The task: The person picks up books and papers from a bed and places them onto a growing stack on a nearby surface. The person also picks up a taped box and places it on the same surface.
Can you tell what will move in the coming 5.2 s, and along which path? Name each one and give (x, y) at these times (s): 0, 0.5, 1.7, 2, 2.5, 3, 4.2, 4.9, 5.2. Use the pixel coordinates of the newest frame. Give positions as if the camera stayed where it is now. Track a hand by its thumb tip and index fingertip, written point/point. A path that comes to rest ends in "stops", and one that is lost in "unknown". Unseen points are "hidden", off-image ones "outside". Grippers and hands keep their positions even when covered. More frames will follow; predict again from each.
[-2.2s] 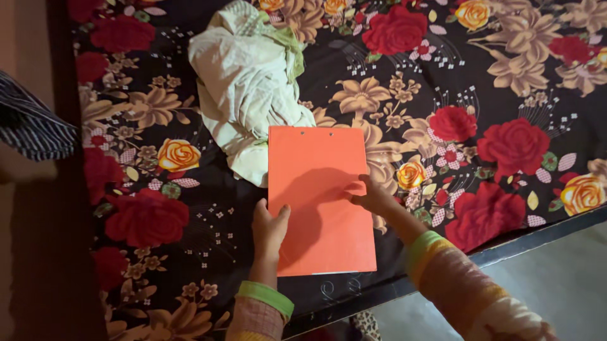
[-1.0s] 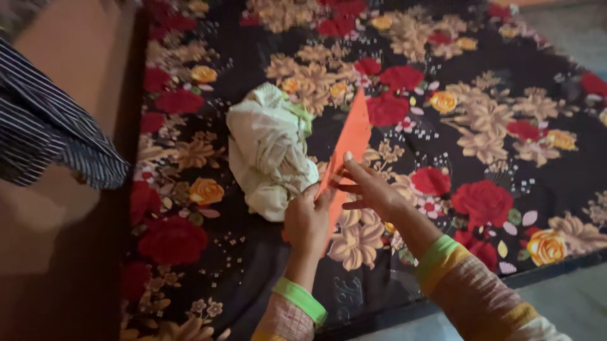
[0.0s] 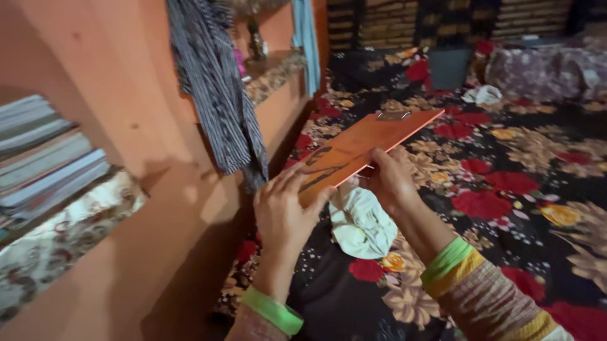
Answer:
orange clipboard: (356, 152) (245, 140) outside outside outside outside stops
left hand: (325, 189)/(308, 175) (165, 193)/(163, 198) outside outside outside outside outside outside outside
right hand: (371, 154)/(360, 146) (267, 138)/(256, 131) outside outside outside outside outside outside outside

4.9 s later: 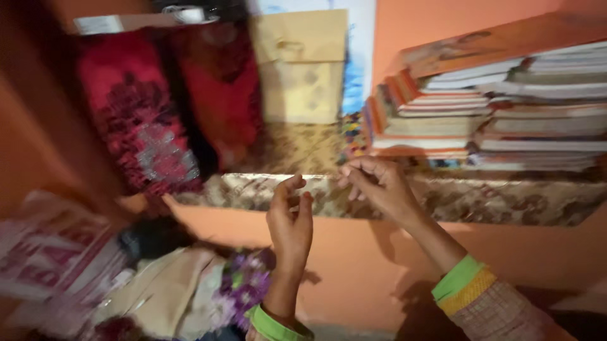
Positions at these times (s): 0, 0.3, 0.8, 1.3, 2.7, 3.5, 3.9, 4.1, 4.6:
maroon and white patterned rag: (116, 330) (116, 330) (116, 330) (116, 330) (116, 330) (116, 330) (120, 332) outside outside
left hand: (307, 194)/(300, 176) (244, 264)/(240, 246) outside/(133, 339) outside outside outside outside outside outside
right hand: (350, 172)/(343, 174) (286, 248)/(270, 236) (183, 328)/(161, 326) outside outside outside outside outside outside

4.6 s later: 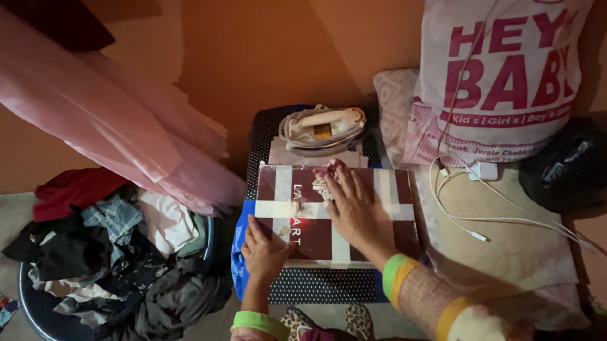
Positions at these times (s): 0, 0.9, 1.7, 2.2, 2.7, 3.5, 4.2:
maroon and white patterned rag: (332, 182) (260, 208) (332, 256) (378, 240) (394, 212) (280, 255) (258, 237)
left hand: (294, 245)/(247, 216) (257, 235)/(234, 230) (287, 243)/(270, 225) (301, 252)/(277, 228) (317, 254)/(270, 226) (268, 242)/(244, 229) (257, 228)/(251, 216)
right hand: (327, 203)/(328, 173) (278, 222)/(247, 217) (346, 264)/(336, 265) (385, 247)/(371, 241) (380, 195)/(379, 179) (267, 236)/(253, 229) (267, 215)/(265, 197)

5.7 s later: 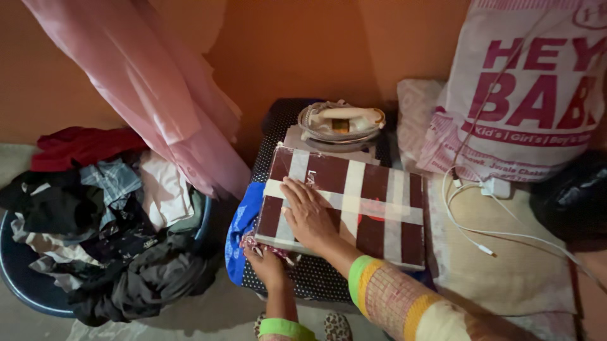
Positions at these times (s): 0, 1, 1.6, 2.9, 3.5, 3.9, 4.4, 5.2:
maroon and white patterned rag: (266, 250) (299, 275) (394, 222) (307, 179) (384, 192) (431, 220) (483, 207) (483, 207)
left hand: (267, 246)/(251, 238) (276, 248)/(289, 250) (314, 235)/(303, 224) (315, 240)/(285, 195) (315, 238)/(286, 194) (310, 238)/(294, 203) (299, 217)/(278, 194) (262, 200)/(271, 198)
right hand: (283, 208)/(284, 184) (305, 290)/(292, 255) (394, 218)/(384, 217) (311, 196)/(291, 175) (387, 211)/(372, 186) (422, 223)/(413, 207) (426, 222)/(435, 194) (402, 228)/(405, 236)

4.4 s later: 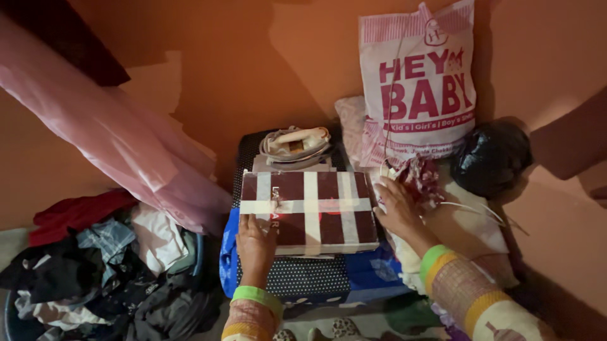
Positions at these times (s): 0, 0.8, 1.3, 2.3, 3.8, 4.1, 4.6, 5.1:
taped maroon shoebox: (309, 209) (307, 214) (306, 212) (306, 233) (330, 228) (443, 326) hidden hidden
left hand: (272, 228)/(252, 214) (240, 222)/(249, 220) (230, 218)/(251, 218) (225, 230)/(243, 227) (214, 231)/(239, 223) (253, 324)/(278, 282) unknown
right hand: (375, 208)/(376, 183) (367, 220)/(373, 226) (364, 213)/(366, 211) (370, 242)/(371, 239) (448, 250)/(427, 235) outside unknown

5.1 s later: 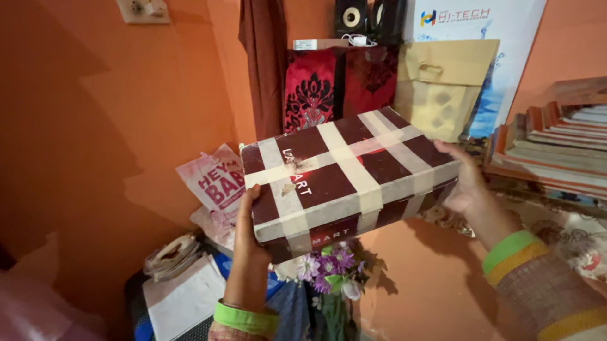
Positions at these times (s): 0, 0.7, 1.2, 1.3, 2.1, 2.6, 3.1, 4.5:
taped maroon shoebox: (346, 180) (397, 153) (393, 152) (395, 151) (395, 146) (395, 138) (396, 134) (396, 133)
left hand: (255, 188)/(268, 183) (339, 158)/(345, 156) (350, 145)/(361, 145) (351, 144)/(358, 146) (374, 143)/(351, 180) (383, 140)/(360, 175) (391, 136)/(345, 145) (365, 131)/(331, 144)
right hand: (440, 141)/(422, 145) (463, 113)/(447, 125) (461, 111)/(461, 124) (460, 114)/(473, 117) (435, 121)/(460, 122) (431, 119)/(449, 122) (432, 118)/(447, 120) (434, 113)/(444, 127)

